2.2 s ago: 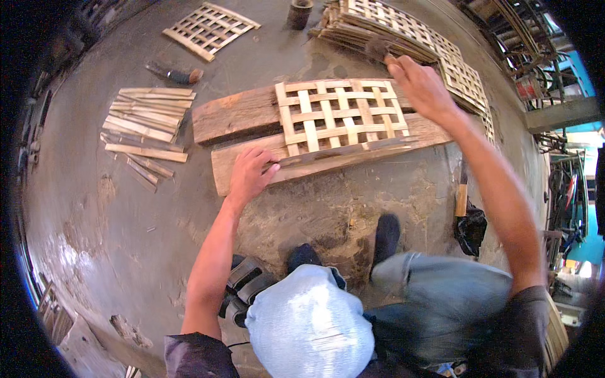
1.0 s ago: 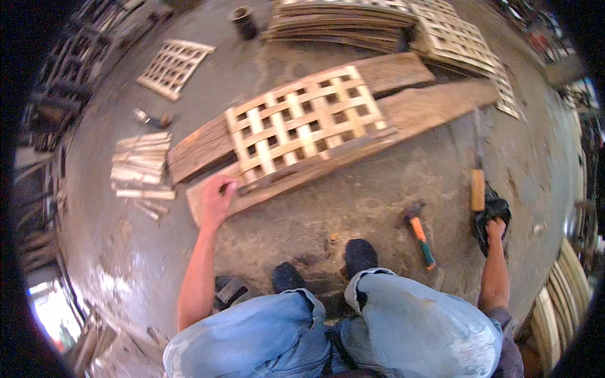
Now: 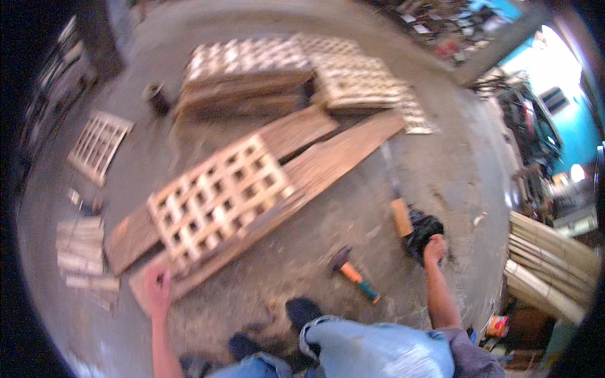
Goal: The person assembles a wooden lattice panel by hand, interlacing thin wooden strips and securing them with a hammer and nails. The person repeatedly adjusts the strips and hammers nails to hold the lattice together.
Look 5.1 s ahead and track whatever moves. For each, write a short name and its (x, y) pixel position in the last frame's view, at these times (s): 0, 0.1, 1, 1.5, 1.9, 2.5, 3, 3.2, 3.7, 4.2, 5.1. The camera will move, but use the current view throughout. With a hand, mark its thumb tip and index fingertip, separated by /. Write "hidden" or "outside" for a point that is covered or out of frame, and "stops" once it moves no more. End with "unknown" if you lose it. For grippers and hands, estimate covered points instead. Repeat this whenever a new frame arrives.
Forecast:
long dark bamboo strip: (241, 236) (241, 236) (229, 242) (231, 242) (230, 242) (229, 243) (222, 247) (224, 246) (223, 246) (223, 247) (232, 243)
left hand: (166, 272)/(164, 273) (171, 265)/(169, 264) (221, 258)/(212, 244) (221, 258)/(213, 247) (221, 259)/(213, 246) (221, 257)/(214, 247) (224, 256)/(217, 249) (224, 256)/(217, 250) (224, 255)/(217, 248) stops
right hand: (435, 241)/(433, 238) (443, 242)/(442, 238) (235, 224)/(228, 219) (240, 230)/(235, 225) (241, 231)/(235, 225) (243, 230)/(236, 224) (229, 241)/(227, 233) (229, 242)/(227, 237) stops

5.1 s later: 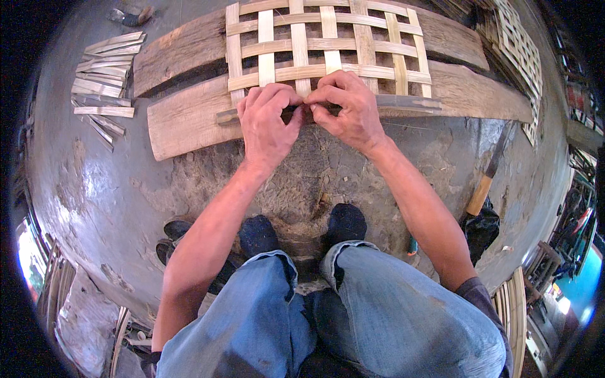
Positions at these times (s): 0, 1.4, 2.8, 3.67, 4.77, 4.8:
claw hammer with orange and green handle: (413, 244) (343, 135) (361, 83) (369, 89) (369, 97) (370, 96)
right hand: (317, 108)/(311, 98) (345, 134)/(340, 140) (333, 97)/(362, 86) (341, 99)/(366, 89) (345, 104)/(364, 93) (346, 104)/(364, 94)

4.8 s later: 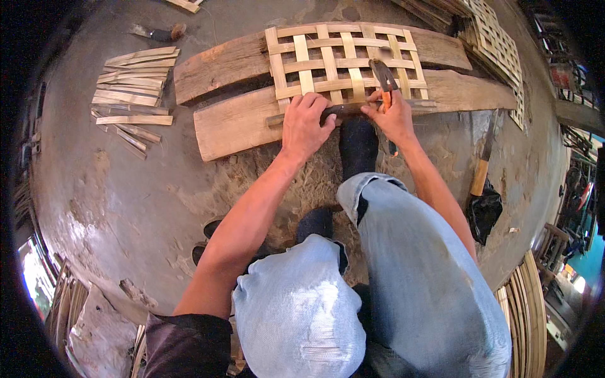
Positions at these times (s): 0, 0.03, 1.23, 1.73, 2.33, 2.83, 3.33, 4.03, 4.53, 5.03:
claw hammer with orange and green handle: (387, 97) (387, 96) (395, 81) (374, 131) (364, 128) (365, 129) (366, 128) (369, 139) (368, 136) (367, 131)
left hand: (331, 117)/(327, 105) (331, 116)/(327, 105) (332, 113)/(331, 102) (345, 110)/(342, 104) (342, 111)/(338, 104) (341, 112)/(338, 106) (330, 112)/(328, 102) (336, 113)/(332, 103) (341, 111)/(338, 105) (339, 110)/(338, 105)
right hand: (364, 107)/(377, 97) (364, 106)/(378, 97) (380, 81)/(381, 83) (365, 138)/(372, 136) (359, 132)/(365, 133) (356, 133)/(362, 134) (356, 131)/(365, 133) (359, 143)/(367, 141) (359, 141)/(365, 141) (358, 135)/(365, 135)

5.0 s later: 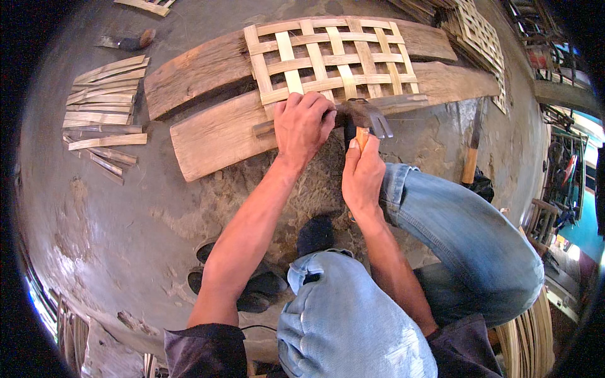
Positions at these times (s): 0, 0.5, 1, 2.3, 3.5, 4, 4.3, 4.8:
claw hammer with orange and green handle: (362, 136) (359, 135) (370, 131) (365, 149) (363, 133) (358, 129) (360, 128) (362, 125)
left hand: (330, 115)/(328, 109) (328, 115)/(325, 110) (318, 120)/(315, 108) (319, 120)/(314, 111) (333, 114)/(329, 109) (331, 117)/(326, 108) (306, 113)/(303, 87) (317, 116)/(315, 73)

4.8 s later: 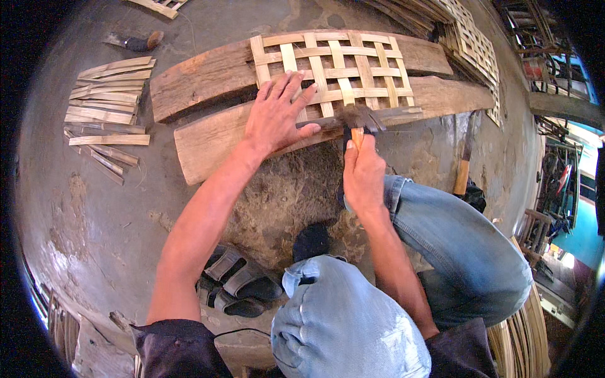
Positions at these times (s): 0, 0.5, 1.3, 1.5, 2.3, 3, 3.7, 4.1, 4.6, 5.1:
claw hammer with orange and green handle: (357, 136) (357, 139) (356, 126) (378, 119) (323, 140) (359, 129) (357, 131) (382, 122) (374, 125) (364, 127)
left hand: (314, 126)/(314, 84) (316, 124)/(313, 84) (315, 124)/(313, 84) (313, 127)/(309, 85) (297, 111)/(299, 76) (306, 120)/(306, 80) (304, 124)/(308, 81) (302, 123)/(306, 82) (302, 125)/(306, 84) (296, 125)/(305, 82)
right hand: (350, 146)/(358, 141) (344, 144)/(352, 141) (348, 136)/(356, 133) (353, 130)/(363, 125) (321, 157)/(335, 155) (348, 137)/(356, 135) (348, 135)/(357, 134) (361, 131)/(368, 133) (357, 131)/(364, 133) (349, 131)/(358, 130)

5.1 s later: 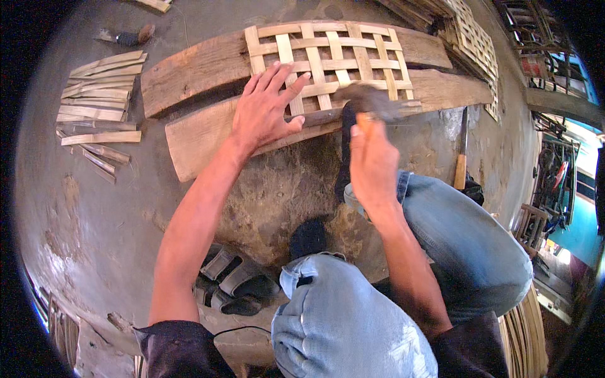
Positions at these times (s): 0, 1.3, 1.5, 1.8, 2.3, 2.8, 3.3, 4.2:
claw hammer with orange and green handle: (365, 121) (363, 116) (353, 128) (353, 127) (436, 71) (409, 191) stops
long dark bamboo strip: (329, 115) (333, 114) (330, 116) (330, 117) (366, 113) (372, 111) stops
left hand: (296, 117)/(306, 73) (305, 115)/(309, 72) (308, 116)/(311, 72) (303, 118)/(306, 73) (301, 114)/(300, 71) (292, 116)/(291, 75) (244, 130)/(235, 98) (212, 137)/(193, 105)
right hand: (352, 125)/(362, 123) (354, 123)/(364, 125) (346, 130)/(357, 133) (345, 134)/(354, 138) (430, 72)/(435, 79) (401, 194)/(405, 182) (461, 211)/(458, 212) (454, 201)/(456, 199)

